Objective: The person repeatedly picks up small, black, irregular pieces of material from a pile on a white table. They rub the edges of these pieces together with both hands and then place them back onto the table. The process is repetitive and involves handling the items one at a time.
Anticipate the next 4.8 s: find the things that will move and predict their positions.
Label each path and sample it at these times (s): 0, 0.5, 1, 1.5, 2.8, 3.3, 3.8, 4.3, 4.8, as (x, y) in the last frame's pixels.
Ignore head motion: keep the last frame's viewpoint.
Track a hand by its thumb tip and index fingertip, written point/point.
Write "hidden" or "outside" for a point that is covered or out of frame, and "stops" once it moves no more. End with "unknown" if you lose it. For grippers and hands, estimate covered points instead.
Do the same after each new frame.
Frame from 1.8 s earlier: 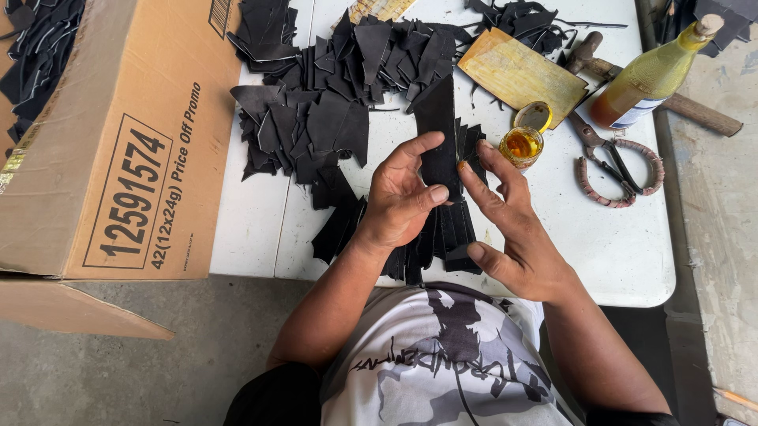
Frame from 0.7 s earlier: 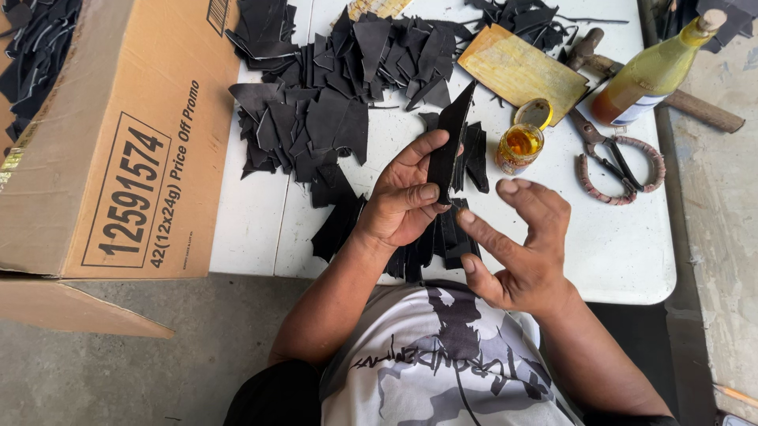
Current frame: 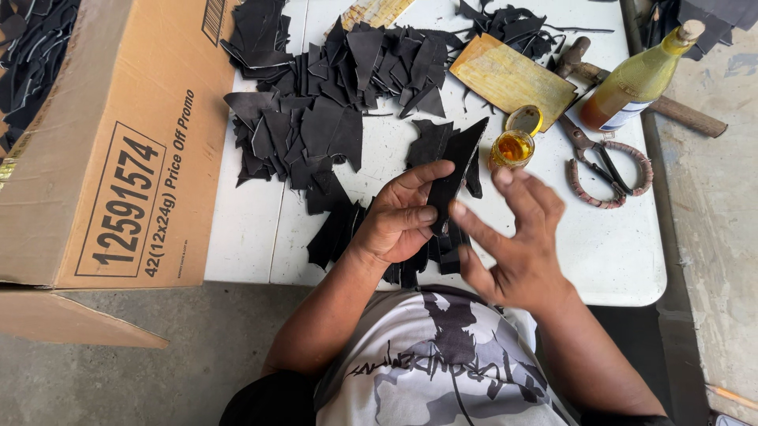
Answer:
black leather piece with pointed tip: (456, 169) (461, 197) (429, 163) (412, 181) (503, 245) (483, 245) stops
black tapered leather piece: hidden hidden hidden hidden hidden (334, 131) (322, 131) (328, 118) (405, 183)
left hand: (431, 212)/(450, 166) (432, 230)/(452, 183) (431, 181)/(425, 135) (410, 180)/(411, 157) (477, 251)/(486, 257) (420, 183)/(425, 179) (318, 118)/(304, 111) (324, 125)/(302, 86) (404, 168)/(405, 134)
right hand: (462, 248)/(455, 208) (509, 187)/(529, 126) (481, 243)/(489, 199) (516, 230)/(561, 180) (584, 215)/(628, 186) (537, 200)/(548, 172) (487, 185)/(498, 154) (520, 191)/(531, 155) (542, 230)/(525, 173)

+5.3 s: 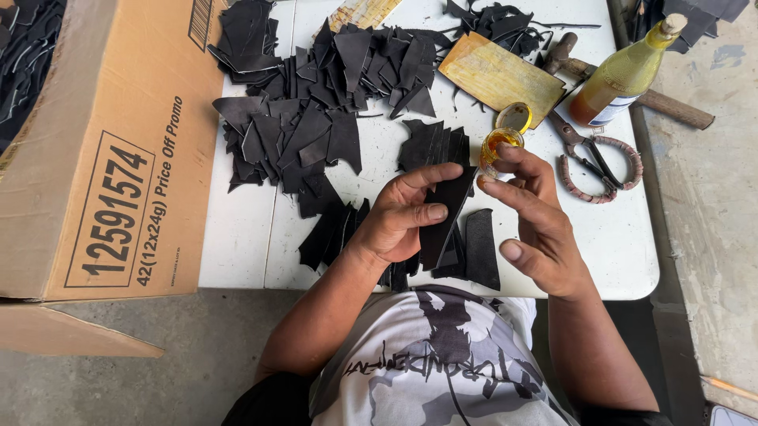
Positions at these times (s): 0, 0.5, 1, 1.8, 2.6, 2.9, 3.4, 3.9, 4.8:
black tapered leather piece: (444, 220) (439, 213) (447, 204) (449, 198) (492, 244) (484, 245) (475, 248) stops
wide black leather piece with notched end: (343, 138) (343, 138) (343, 138) (343, 138) (343, 138) (343, 138) (346, 135) (332, 137) (424, 172)
left hand: (442, 212)/(457, 170) (435, 206)/(450, 168) (440, 218)/(459, 169) (443, 219)/(460, 164) (473, 253)/(483, 258) (473, 288)/(482, 259) (357, 142)/(330, 128) (325, 125)/(312, 119) (408, 163)/(392, 109)
right hand: (506, 251)/(483, 190) (470, 256)/(466, 197) (471, 248)/(472, 195) (462, 262)/(462, 211) (597, 235)/(617, 198) (548, 206)/(565, 174) (506, 174)/(512, 145) (504, 170)/(509, 142) (445, 215)/(487, 147)

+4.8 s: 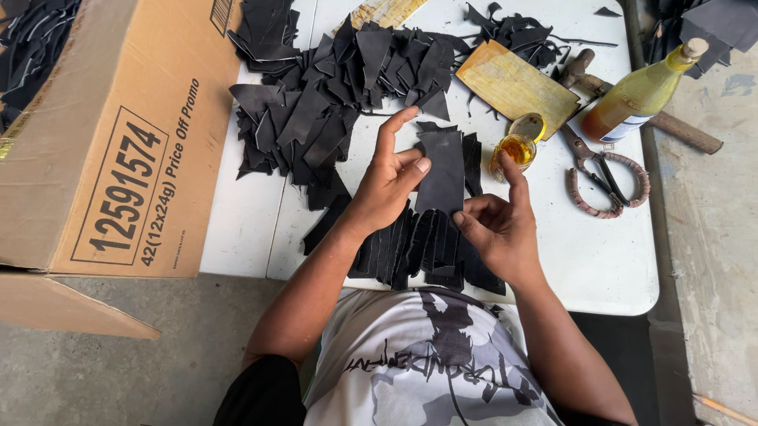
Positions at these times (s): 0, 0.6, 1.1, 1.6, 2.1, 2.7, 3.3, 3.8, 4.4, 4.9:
wide black leather piece with notched end: (441, 172) (449, 209) (457, 222) (449, 219) (465, 207) (377, 132) (473, 64) (459, 102) (485, 91) (487, 87)
yellow stained rectangular sheet: (518, 86) (518, 86) (518, 86) (518, 86) (518, 86) (518, 86) (518, 86) (495, 74) (520, 93) (527, 86)
left hand: (426, 162)/(413, 107) (456, 188)/(464, 160) (461, 208)/(475, 170) (453, 203)/(469, 168) (457, 223)/(476, 172) (373, 135)/(375, 104) (474, 61)/(474, 30) (452, 95)/(452, 86) (475, 80)/(459, 45) (481, 73)/(462, 32)
right hand: (458, 216)/(504, 152) (499, 235)/(516, 172) (498, 237)/(501, 176) (477, 265)/(478, 216) (477, 270)/(487, 210) (594, 215)/(652, 174) (531, 93)/(581, 4) (525, 66)/outside (542, 56)/outside (553, 45)/outside

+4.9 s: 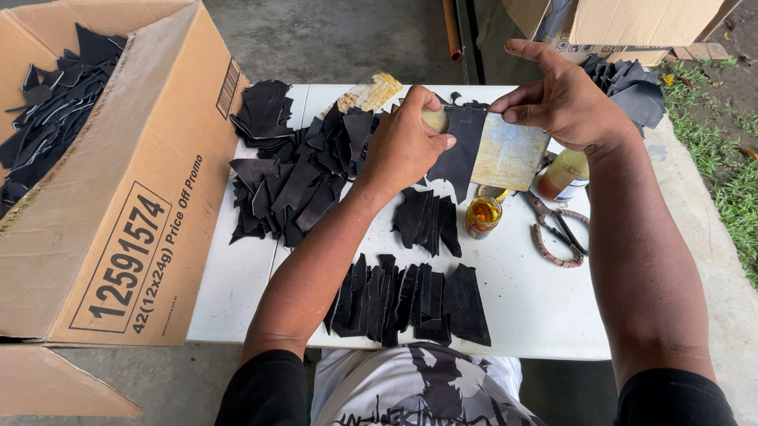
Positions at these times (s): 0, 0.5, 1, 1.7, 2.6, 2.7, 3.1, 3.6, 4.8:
wide black leather piece with notched end: (458, 149) (425, 154) (429, 186) (450, 206) (454, 210) (452, 212) (452, 226) (452, 240) (411, 198)
yellow stained rectangular sheet: (491, 148) (470, 148) (470, 143) (467, 154) stops
left hand: (453, 138)/(435, 107) (406, 152)/(404, 144) (418, 206)/(419, 176) (456, 242)/(456, 195) (444, 252)/(452, 200) (444, 251)/(452, 200) (436, 263)/(451, 212) (428, 278)/(451, 226) (390, 204)/(402, 197)
right hand: (508, 116)/(512, 43) (491, 129)/(497, 83) (509, 140)/(526, 97) (499, 281)/(470, 210) (460, 290)/(457, 245) (459, 299)/(452, 252) (462, 284)/(463, 239) (462, 296)/(458, 255) (522, 267)/(532, 224)

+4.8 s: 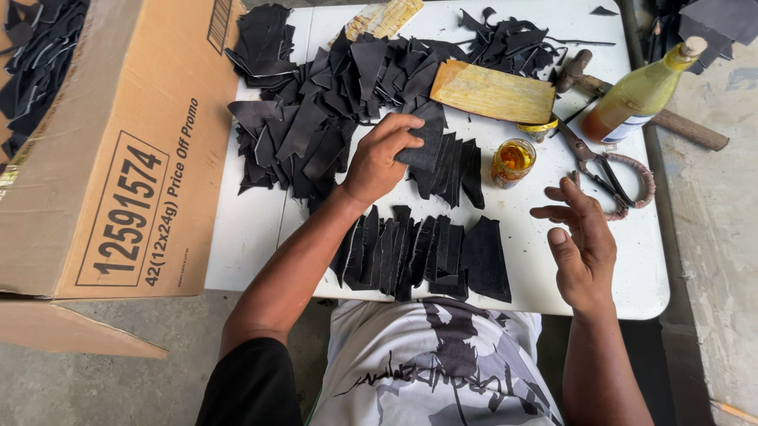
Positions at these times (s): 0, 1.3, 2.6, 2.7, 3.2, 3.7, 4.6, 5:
wide black leather piece with notched end: (424, 144) (413, 155) stops
narrow black leather strip: (324, 154) (355, 126) (465, 209) (455, 214) (459, 216) (454, 208) (462, 203) (445, 186)
left hand: (401, 152)/(415, 143) (352, 137)/(332, 95) (466, 214)/(477, 194) (455, 213)/(468, 179) (454, 221)/(473, 174) (449, 205)/(460, 176) (444, 230)/(468, 170) (435, 211)/(449, 157)
right hand: (549, 226)/(566, 175) (490, 188)/(519, 143) (501, 190)/(538, 132) (527, 214)/(532, 159) (503, 243)/(495, 186) (476, 288)/(469, 242) (475, 245)/(480, 193) (478, 287)/(477, 245)

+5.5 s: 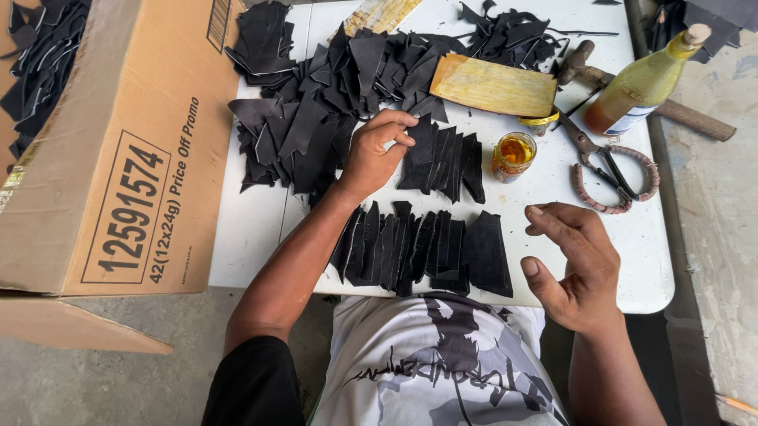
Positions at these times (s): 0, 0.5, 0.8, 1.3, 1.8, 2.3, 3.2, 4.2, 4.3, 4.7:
long black leather strip: (303, 127) (303, 127) (303, 127) (330, 111) (362, 141) (405, 159) (449, 230) (450, 208) (453, 208) (448, 199)
left hand: (405, 144)/(409, 143) (358, 119)/(369, 112) (311, 142)/(293, 126) (340, 125)/(334, 117) (390, 147)/(377, 106) (424, 138)/(404, 86) (446, 211)/(468, 164) (448, 208)/(457, 170) (449, 207)/(458, 170) (441, 201)/(448, 166)
right hand: (522, 259)/(533, 213) (531, 183)/(533, 155) (520, 172)/(527, 145) (506, 186)/(518, 152) (522, 195)/(522, 156) (525, 194)/(597, 127) (497, 239)/(492, 175) (473, 250)/(483, 192) (467, 251)/(473, 196) (470, 276)/(469, 228)

